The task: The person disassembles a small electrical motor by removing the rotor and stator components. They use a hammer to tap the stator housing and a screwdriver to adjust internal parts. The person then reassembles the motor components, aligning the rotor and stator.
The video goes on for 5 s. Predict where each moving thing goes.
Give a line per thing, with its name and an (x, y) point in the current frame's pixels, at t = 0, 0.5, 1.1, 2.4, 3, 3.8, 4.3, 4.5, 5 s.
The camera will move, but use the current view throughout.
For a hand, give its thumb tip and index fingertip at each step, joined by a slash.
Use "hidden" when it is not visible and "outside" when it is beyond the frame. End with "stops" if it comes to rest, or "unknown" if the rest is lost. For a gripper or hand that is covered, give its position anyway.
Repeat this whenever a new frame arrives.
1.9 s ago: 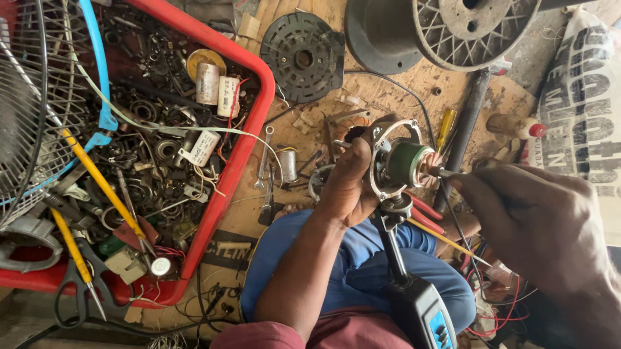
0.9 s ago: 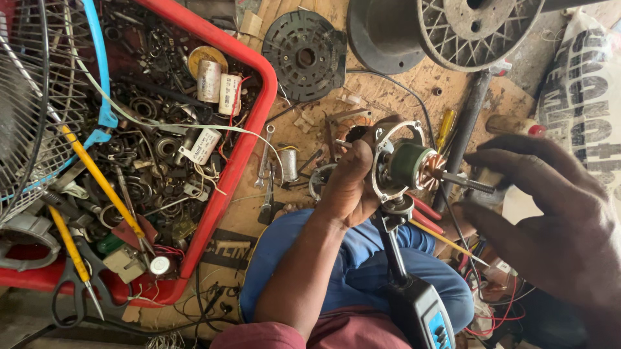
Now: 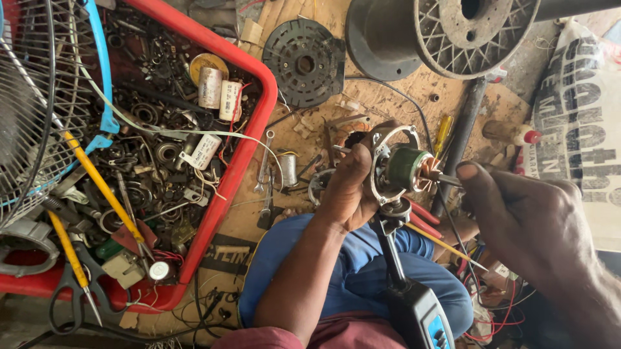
green rotor with steel shaft: (411, 170) (412, 169) (413, 171) (407, 168) (408, 169) (462, 186) (538, 193) (443, 190) (412, 174)
metal motor housing on black fan stand: (394, 166) (395, 165) (396, 166) (392, 165) (393, 165) (391, 163) (375, 164) stops
left hand: (357, 150)/(396, 125) (358, 154)/(394, 126) (357, 157)/(394, 127) (358, 155)/(391, 124) (357, 160)/(391, 124) (363, 146)/(387, 123) (341, 141)/(387, 125) (332, 137)/(373, 124) (336, 135)/(384, 127)
right hand: (469, 180)/(473, 197) (457, 202)/(471, 167) (468, 190)/(467, 176) (421, 192)/(418, 151) (441, 159)/(457, 136) (488, 223)/(476, 183) (514, 217)/(518, 199) (460, 197)/(454, 182) (414, 182)/(421, 167)

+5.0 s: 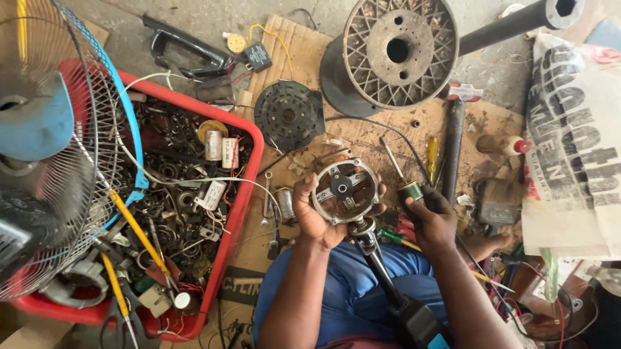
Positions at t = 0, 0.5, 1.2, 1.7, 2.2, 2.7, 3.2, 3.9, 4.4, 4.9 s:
green rotor with steel shaft: (410, 194) (427, 193) (432, 203) (395, 209) (386, 211) (383, 215) (378, 218) (377, 219) (389, 213) (386, 216)
left hand: (308, 174)/(350, 159) (310, 176)/(346, 155) (314, 178)/(347, 187) (301, 178)/(341, 171) (309, 174)/(341, 190) (311, 177)/(342, 191) (310, 179)/(343, 190) (309, 179)/(339, 187) (313, 173)/(343, 169) (319, 171)/(356, 172)
right hand: (412, 201)/(418, 186) (430, 208)/(437, 187) (443, 233)/(437, 187) (400, 236)/(395, 206) (402, 239)/(391, 205) (399, 244)/(387, 209) (396, 246)/(379, 211) (391, 249)/(375, 213) (406, 241)/(393, 207) (385, 239)/(381, 212)

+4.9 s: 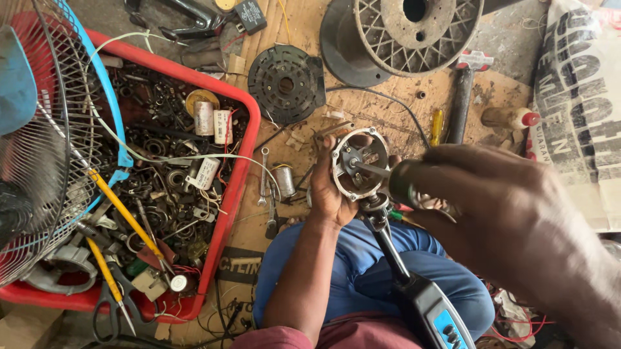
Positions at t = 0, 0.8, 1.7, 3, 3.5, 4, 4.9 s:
green rotor with steel shaft: (406, 183) (386, 137) (370, 175) (367, 163) (387, 180) (541, 192) (394, 162)
metal motor housing on black fan stand: (360, 164) (358, 141) (368, 174) (367, 173) (365, 169) (364, 167) (359, 140)
left hand: (324, 139)/(365, 140) (334, 121)/(366, 118) (328, 154)/(367, 141) (360, 181)/(372, 152) (331, 166)/(366, 144) (325, 156)/(367, 139) (319, 119)/(354, 114)
right hand: (403, 209)/(400, 180) (418, 182)/(407, 168) (398, 143)/(414, 149) (373, 194)/(372, 163) (396, 199)/(385, 180) (557, 211)/(568, 183) (364, 227)/(382, 173)

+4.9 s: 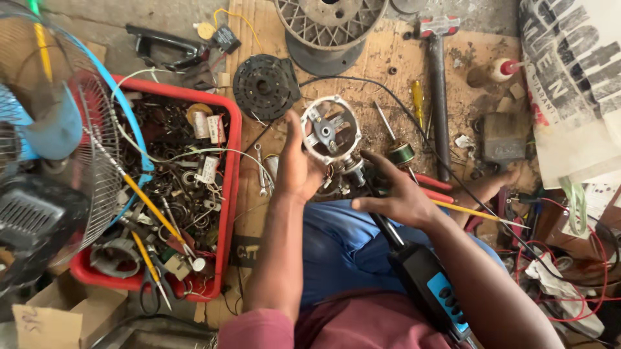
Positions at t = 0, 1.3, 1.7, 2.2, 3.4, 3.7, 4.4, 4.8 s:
metal motor housing on black fan stand: (331, 129) (376, 120) (348, 155) (363, 194) (368, 204) (360, 206) (399, 162) (377, 165)
copper-wound stator: hidden (289, 133) (276, 191) (331, 220) (340, 200) (335, 200) (295, 203) (315, 191)
left hand: (286, 118)/(324, 109) (285, 144)/(292, 138) (253, 192)/(261, 166) (298, 223)/(320, 188) (303, 202)/(325, 166) (307, 194)/(330, 176) (302, 179)/(331, 167) (313, 161)/(339, 151)
right hand: (357, 205)/(364, 153) (384, 202)/(399, 168) (375, 237)/(376, 201) (393, 257)/(403, 222) (387, 258)/(397, 224) (387, 261)/(395, 223) (405, 239)/(421, 203) (415, 251)/(408, 209)

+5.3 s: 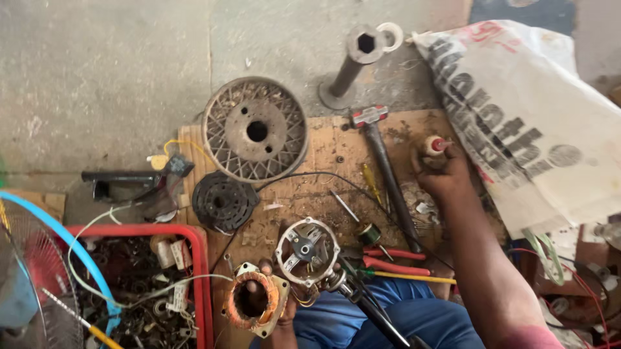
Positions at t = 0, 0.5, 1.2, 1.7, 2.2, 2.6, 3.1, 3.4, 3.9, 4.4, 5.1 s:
metal motor housing on black fan stand: (308, 251) (315, 251) (315, 259) (315, 262) (317, 262) (317, 262) (317, 263) (317, 263) (319, 262) (306, 265) (303, 254)
copper-wound stator: (255, 299) (263, 306) (263, 307) (265, 309) (266, 311) (266, 310) (263, 311) (263, 311) (265, 310) (253, 314) (251, 308)
oil bottle with red cap: (434, 151) (390, 201) (335, 260) (337, 263) (338, 266) (337, 265) (338, 268) (341, 269) (341, 264) (431, 185) (431, 137)
left hand: (249, 274)/(270, 259) (245, 285)/(262, 266) (246, 291)/(261, 272) (248, 293)/(263, 275) (250, 294)/(264, 276) (251, 293)/(265, 275) (252, 293)/(265, 276) (252, 293)/(265, 276) (253, 293)/(266, 277) (247, 301)/(261, 283) (255, 287)/(271, 271)
right hand: (443, 137)/(433, 135) (396, 215)/(391, 191) (334, 284)/(342, 244) (336, 287)/(344, 246) (335, 288)/(345, 246) (334, 286)/(344, 245) (338, 290)/(349, 249) (340, 291)/(350, 248) (339, 286)/(348, 244) (452, 183)/(439, 174) (450, 154)/(424, 160)

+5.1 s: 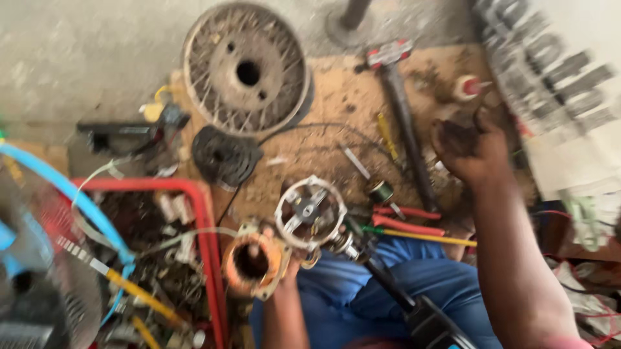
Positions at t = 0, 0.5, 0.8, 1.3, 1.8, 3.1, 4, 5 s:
metal motor housing on black fan stand: (310, 213) (312, 214) (319, 235) (317, 235) (329, 237) (345, 240) (341, 245) (345, 223)
copper-wound stator: (256, 263) (257, 253) (266, 258) (269, 257) (303, 226) (326, 224) (330, 233) (343, 204)
left hand: (261, 243)/(278, 228) (255, 239)/(269, 232) (263, 245)/(286, 218) (242, 241)/(258, 232) (273, 217)/(282, 215) (294, 217)/(303, 211) (297, 276)/(272, 256) (326, 240)/(327, 225)
right hand: (482, 110)/(450, 118) (340, 279)/(346, 224) (332, 278)/(333, 247) (337, 275)/(343, 239) (338, 276)/(339, 247) (345, 275)/(346, 241) (355, 276)/(352, 229) (356, 254)/(348, 219)

